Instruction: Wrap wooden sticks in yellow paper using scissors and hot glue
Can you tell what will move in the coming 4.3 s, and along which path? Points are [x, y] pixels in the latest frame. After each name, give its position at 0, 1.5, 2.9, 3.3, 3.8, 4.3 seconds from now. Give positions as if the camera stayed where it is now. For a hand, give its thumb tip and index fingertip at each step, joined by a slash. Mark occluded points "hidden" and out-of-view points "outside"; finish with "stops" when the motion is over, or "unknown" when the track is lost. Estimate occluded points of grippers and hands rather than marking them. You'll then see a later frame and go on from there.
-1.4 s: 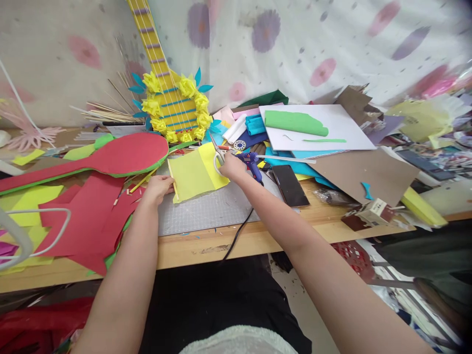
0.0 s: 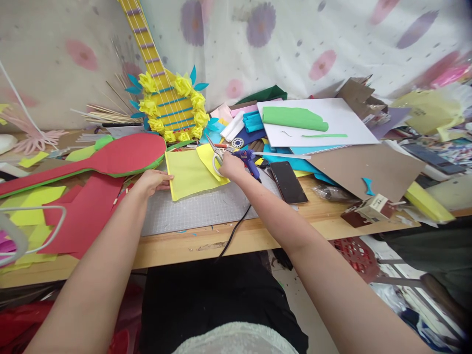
white-handled scissors: [218, 154] [185, 171] [199, 171] [215, 169] [213, 164] [216, 173]
yellow paper sheet: [195, 171] [198, 169] [187, 167] [185, 164] [178, 166] [180, 153]
stick wrapped in yellow paper: [170, 177] [176, 180] [175, 176] [172, 170] [169, 172] [161, 152]
left hand: [176, 179]/[173, 175] [185, 178]/[182, 177] [179, 176]/[178, 176] [179, 170]/[176, 171] [174, 168]/[171, 171] [168, 149]/[166, 146]
right hand: [223, 168]/[224, 159] [177, 184]/[189, 176] [189, 178]/[200, 178] [197, 183]/[208, 177] [199, 174]/[210, 171] [212, 172]/[216, 185]

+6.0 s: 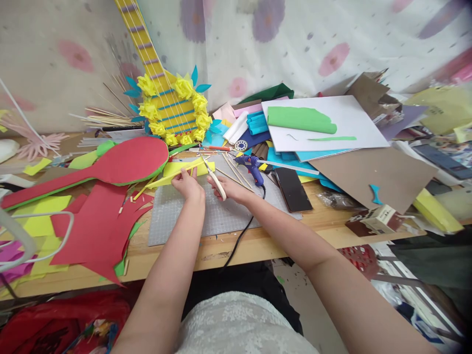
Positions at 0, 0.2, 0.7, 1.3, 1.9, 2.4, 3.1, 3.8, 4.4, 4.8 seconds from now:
white-handled scissors: [213, 178] [217, 179] [231, 176] [226, 183] stops
yellow paper sheet: [183, 171] [182, 171] [182, 156] [185, 175] stops
stick wrapped in yellow paper: [176, 176] [174, 173] [177, 143] [183, 170] [181, 176] [181, 177] [180, 182] stops
left hand: [181, 169]/[181, 173] [179, 169]/[179, 171] [178, 136]/[179, 140] [187, 170]/[184, 172] [185, 176]/[183, 177] [186, 177]/[184, 178] [187, 183]/[183, 184] stops
right hand: [204, 179]/[212, 186] [210, 179]/[216, 189] [237, 177]/[232, 191] [225, 188]/[230, 193] [224, 190]/[231, 192] [226, 191]/[233, 191] [225, 192]/[229, 194] [226, 193]/[230, 197] [228, 193]/[234, 192] [228, 193]/[235, 192]

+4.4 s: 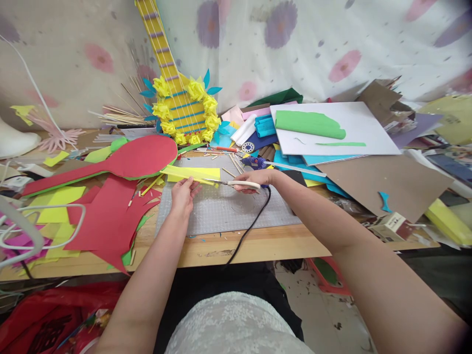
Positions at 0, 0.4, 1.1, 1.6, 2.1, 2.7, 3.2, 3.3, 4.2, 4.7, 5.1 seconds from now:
white-handled scissors: [231, 183] [231, 183] [219, 181] [217, 180] [216, 180] [217, 180] [214, 179] [213, 179] [209, 178] [203, 177] [205, 177]
right hand: [234, 191]/[240, 191] [235, 191]/[241, 192] [220, 191]/[226, 191] [218, 189]/[224, 190] [216, 189]/[225, 188] [220, 190]/[227, 186] [214, 188]/[222, 187] [213, 188]/[221, 187] [208, 187]/[220, 186] [205, 186]/[213, 185] [205, 185]/[216, 185]

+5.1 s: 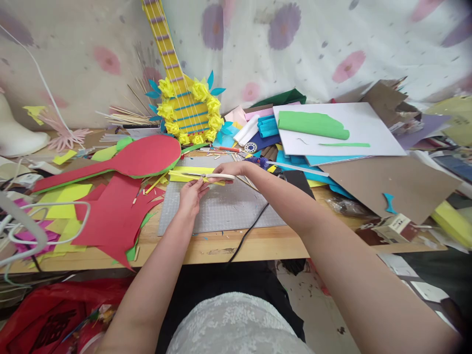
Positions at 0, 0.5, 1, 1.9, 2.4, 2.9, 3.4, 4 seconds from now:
white-handled scissors: [208, 176] [211, 174] [210, 173] [204, 170] [202, 164] [207, 160] [230, 151] [222, 152]
yellow paper sheet: [192, 173] [192, 174] [192, 175] [192, 177] [192, 177] [193, 179] [213, 165] [210, 174]
stick wrapped in yellow paper: [196, 178] [195, 177] [193, 178] [188, 177] [186, 175] [181, 180] [200, 172] [195, 181]
left hand: [203, 178]/[201, 179] [202, 178]/[198, 180] [201, 179]/[197, 180] [198, 178]/[194, 176] [194, 177]/[191, 177] [184, 180]/[182, 178] [201, 174]/[201, 172] [198, 183]/[200, 181]
right hand: [208, 184]/[218, 184] [208, 178]/[221, 184] [207, 171]/[223, 181] [201, 166]/[215, 171] [197, 162]/[211, 176] [207, 171]/[211, 164] [236, 162]/[238, 153] [216, 161]/[228, 157]

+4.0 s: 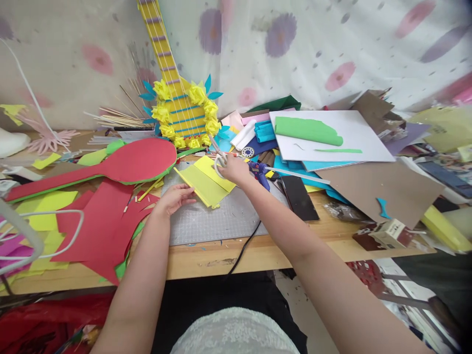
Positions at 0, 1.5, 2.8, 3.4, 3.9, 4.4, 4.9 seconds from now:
white-handled scissors: [220, 157] [201, 179] [203, 175] [214, 173] stops
stick wrapped in yellow paper: [192, 187] [194, 187] [194, 185] [186, 174] [181, 173] stops
blue hot glue gun: [259, 171] [259, 171] [259, 171] [259, 171] [256, 169] [239, 175] [237, 182]
left hand: [196, 189]/[197, 187] [197, 190]/[198, 186] [198, 188]/[198, 184] [189, 174]/[185, 176] [190, 175]/[185, 176] [191, 174]/[184, 177] [194, 175]/[187, 176]
right hand: [214, 166]/[225, 161] [197, 168]/[205, 191] [199, 172]/[203, 186] [228, 179]/[228, 176] [251, 172]/[257, 175] [234, 179]/[237, 186] [233, 187]/[235, 189]

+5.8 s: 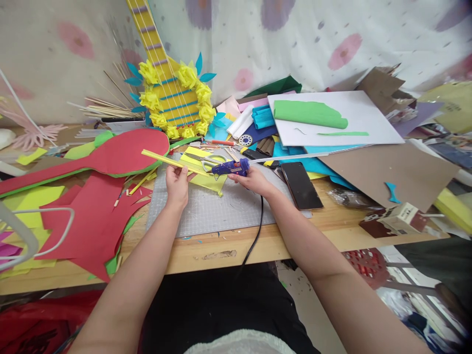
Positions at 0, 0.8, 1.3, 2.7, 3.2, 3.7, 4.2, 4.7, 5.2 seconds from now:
stick wrapped in yellow paper: [175, 163] [180, 163] [204, 175] [201, 193] [202, 193] [202, 193] [202, 192] [202, 190] [196, 176]
blue hot glue gun: [233, 168] [231, 167] [235, 166] [237, 164] [236, 168] [235, 172] [233, 177] [231, 180] [234, 177]
left hand: [188, 164]/[181, 166] [195, 166]/[189, 166] [209, 180]/[208, 178] [206, 196]/[204, 194] [206, 196]/[205, 194] [205, 195]/[204, 194] [206, 194]/[204, 192] [205, 194]/[203, 191] [198, 178]/[198, 176]
right hand: [228, 176]/[230, 177] [226, 175]/[227, 175] [229, 174]/[233, 176] [232, 169]/[241, 177] [231, 173]/[241, 182] [229, 179]/[241, 187] [229, 183]/[242, 191] [228, 189]/[239, 192] [232, 186]/[240, 192]

